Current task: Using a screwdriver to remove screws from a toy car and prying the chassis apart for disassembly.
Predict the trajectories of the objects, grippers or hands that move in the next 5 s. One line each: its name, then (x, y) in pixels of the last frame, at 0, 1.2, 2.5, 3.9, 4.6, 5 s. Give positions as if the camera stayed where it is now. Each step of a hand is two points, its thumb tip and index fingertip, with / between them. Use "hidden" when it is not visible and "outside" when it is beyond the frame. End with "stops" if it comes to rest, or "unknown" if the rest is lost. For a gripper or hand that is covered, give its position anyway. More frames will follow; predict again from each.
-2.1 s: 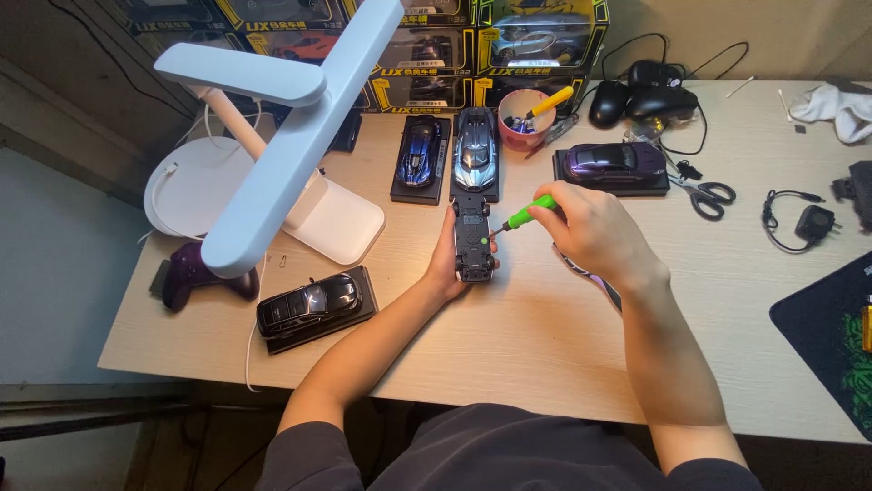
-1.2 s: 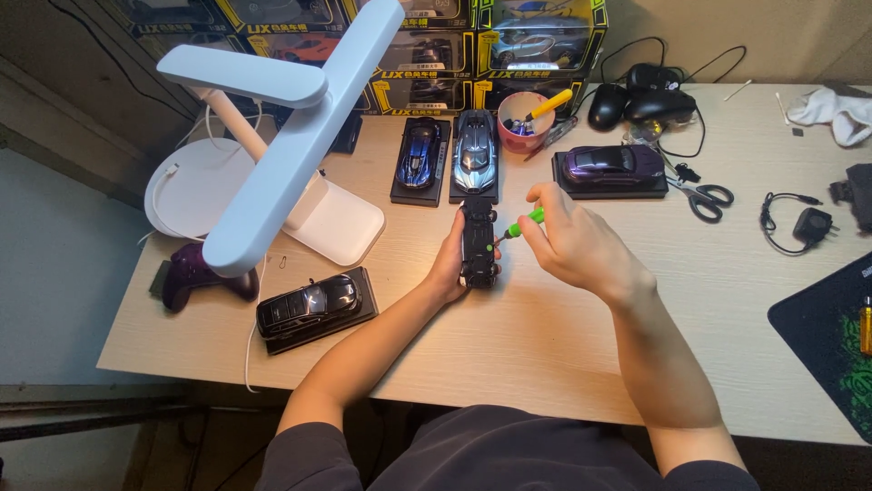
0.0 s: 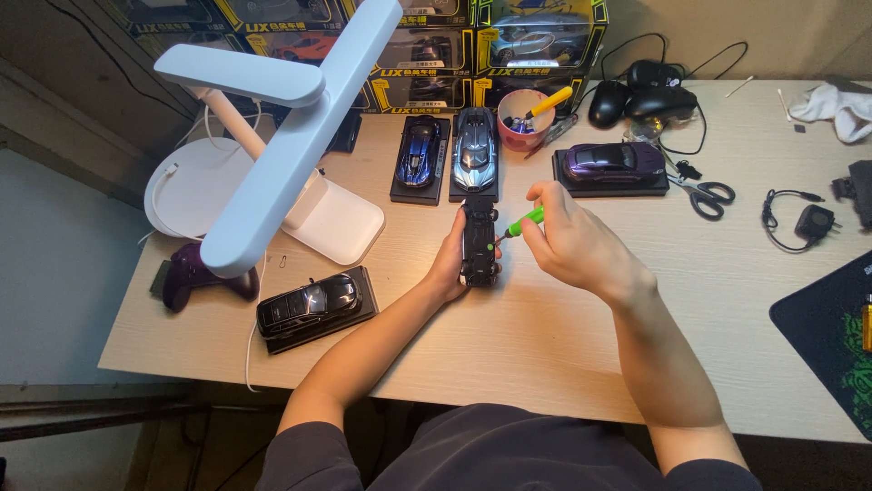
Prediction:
green-handled screwdriver: (530, 220) (537, 222) (538, 224) (510, 228) (512, 251) (514, 249)
left hand: (459, 201)/(499, 234) (457, 203)/(497, 231) (462, 205)/(495, 227) (452, 209)/(496, 231) (436, 206)/(479, 219) (436, 205)/(480, 217)
right hand: (531, 224)/(536, 201) (522, 223)/(546, 212) (540, 226)/(557, 221) (511, 228)/(514, 222) (505, 253)/(523, 252) (509, 248)/(523, 247)

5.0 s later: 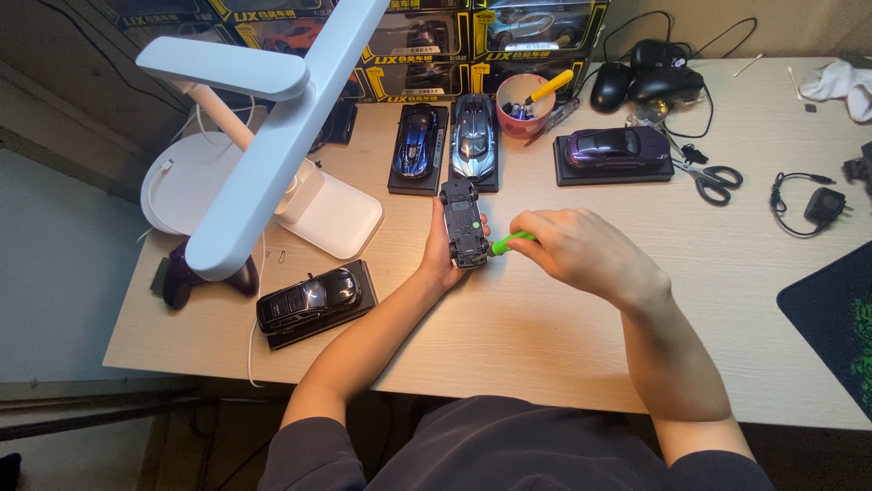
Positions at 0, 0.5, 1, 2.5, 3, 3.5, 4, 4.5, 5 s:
white toy car with black underside: (463, 224) (463, 227) (460, 225) (448, 215) (505, 265) (478, 266) (464, 261) (460, 266) (467, 236)
green-handled screwdriver: (512, 241) (506, 259) (508, 259) (568, 242) (684, 225) (673, 226) (688, 235) (693, 244) (689, 247)
left hand: (434, 196)/(479, 208) (433, 201)/(482, 219) (431, 200)/(477, 215) (426, 197)/(449, 196) (526, 296)/(528, 247) (500, 292)/(492, 233) (486, 288)/(477, 235) (464, 286)/(469, 249) (466, 258)/(464, 216)
right hand: (508, 240)/(522, 239) (498, 267)/(515, 258) (506, 273)/(517, 250) (567, 255)/(572, 233) (699, 230)/(706, 215) (685, 235)/(691, 217) (699, 245)/(707, 225) (709, 255)/(716, 227) (703, 256)/(709, 229)

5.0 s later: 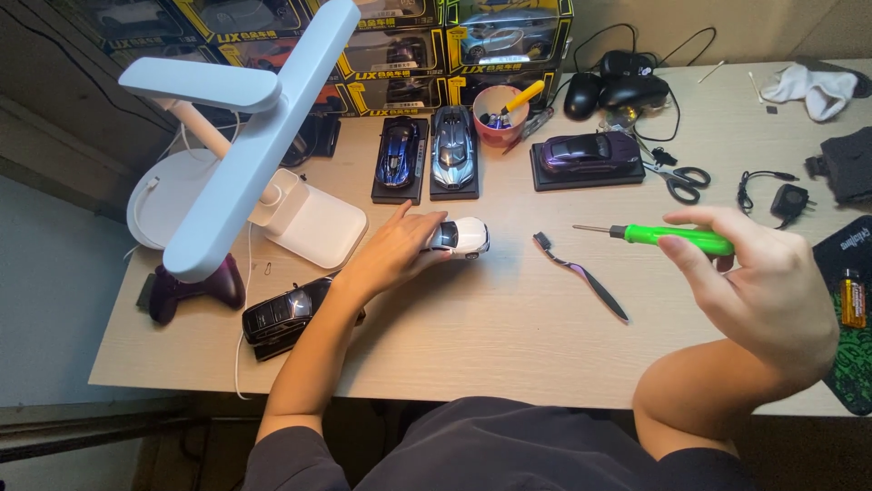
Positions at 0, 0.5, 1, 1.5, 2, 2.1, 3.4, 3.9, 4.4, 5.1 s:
white toy car with black underside: (448, 237) (441, 225) (458, 259) (458, 256) (447, 235) (435, 231) (447, 256) (445, 257) (448, 258) (488, 250)
green-handled screwdriver: (654, 236) (651, 237) (656, 238) (654, 238) (657, 237) (652, 237) (643, 246) (638, 250) (638, 252) (683, 218)
left hand: (448, 259)/(445, 218) (432, 226)/(425, 184) (465, 273)/(468, 246) (462, 285)/(467, 230) (444, 253)/(437, 209) (426, 249)/(434, 218) (456, 277)/(452, 239) (452, 278)/(451, 240) (447, 285)/(446, 235) (489, 275)/(485, 235)
right hand: (666, 243)/(672, 217) (664, 245)/(670, 218) (668, 244)/(673, 217) (666, 245)/(673, 218) (669, 245)/(675, 219) (665, 246)/(672, 220) (652, 252)/(656, 225) (647, 256)/(649, 227) (647, 261)/(647, 232) (709, 229)/(707, 215)

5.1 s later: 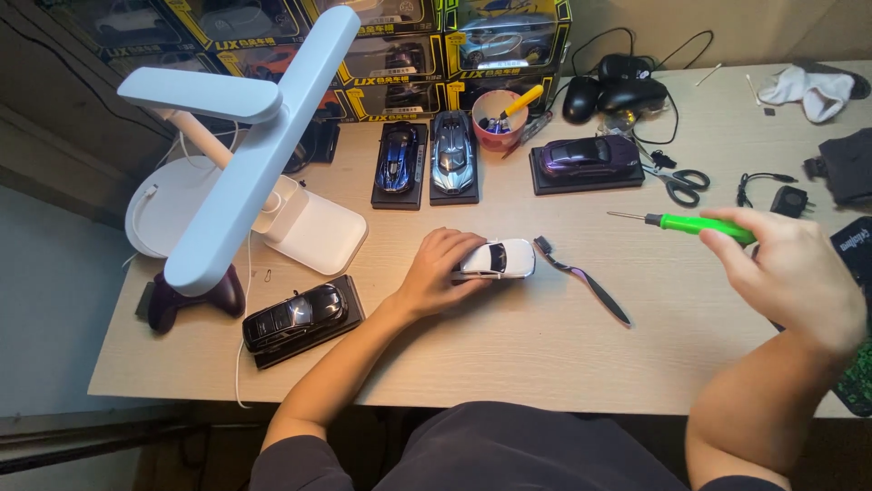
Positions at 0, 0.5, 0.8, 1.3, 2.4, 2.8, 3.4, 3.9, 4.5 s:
white toy car with black underside: (489, 259) (585, 236) (633, 233) (717, 234) stops
green-handled screwdriver: (683, 225) (714, 276) (732, 269) (774, 271) (698, 283) stops
purple toy car on black display base: (586, 162) (586, 162) (586, 162) (586, 162) (606, 152) (499, 225) (477, 230) (480, 233) (487, 240)
left hand: (490, 282)/(485, 242) (580, 256)/(584, 213) (636, 250)/(638, 210) (715, 255)/(715, 216) (601, 154)/(585, 134) (483, 202)/(523, 213) (452, 222)/(489, 225) (463, 237)/(483, 228) (463, 225)/(499, 232)
right hand: (709, 236)/(707, 221) (729, 295)/(738, 281) (740, 290)/(752, 279) (781, 296)/(790, 286) (720, 297)/(736, 283) (581, 283)/(578, 274) (477, 249)/(492, 237) (488, 259)/(491, 258) (488, 255)/(490, 248)

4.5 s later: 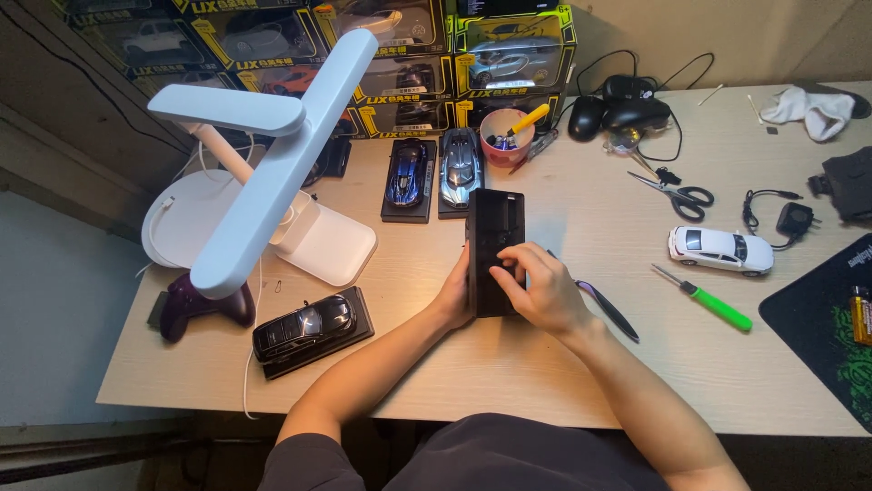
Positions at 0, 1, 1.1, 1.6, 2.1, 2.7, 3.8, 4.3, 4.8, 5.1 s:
right hand: (497, 266)/(498, 260) (498, 273)/(504, 263) (497, 274)/(501, 265) (502, 266)/(503, 260) (507, 272)/(504, 283) (509, 269)/(499, 271) (506, 273)/(500, 287) (507, 270)/(497, 274) (501, 272)/(495, 274) (498, 273)/(500, 262)

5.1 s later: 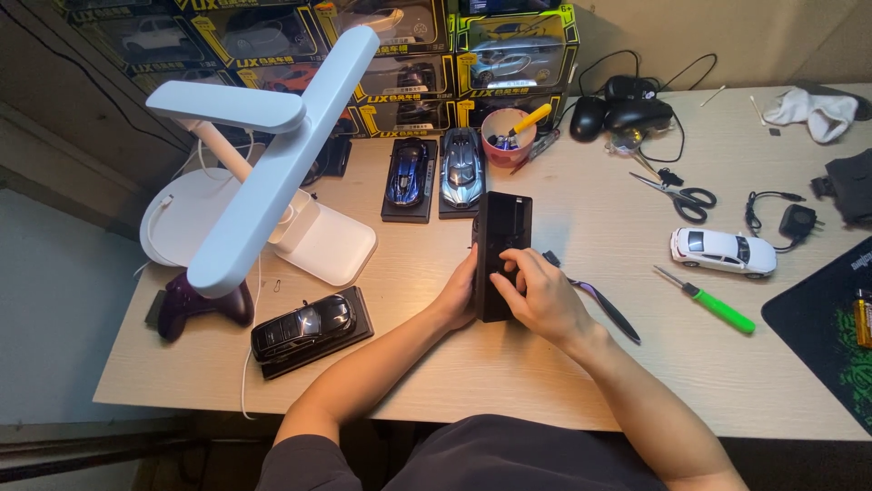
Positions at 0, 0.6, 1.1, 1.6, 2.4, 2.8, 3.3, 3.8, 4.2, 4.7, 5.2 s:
purple toy car on black display base: (504, 256) (502, 255) (504, 258) (502, 255) (490, 246) (473, 240) (495, 250) (506, 261) stops
left hand: (481, 241)/(509, 251) (480, 238)/(509, 250) (481, 240)/(504, 254) (480, 236)/(510, 248) (464, 229)/(500, 235) (444, 229)/(480, 226) (470, 234)/(505, 240) (487, 247)/(508, 250) (485, 250)/(504, 258) (487, 250)/(499, 259) (489, 250)/(499, 262)
right hand: (499, 274)/(501, 262) (491, 280)/(499, 281) (507, 277)/(504, 290) (492, 276)/(496, 274) (510, 260)/(507, 258) (537, 247)/(538, 246) (516, 246)/(523, 232) (516, 250)/(522, 242) stops

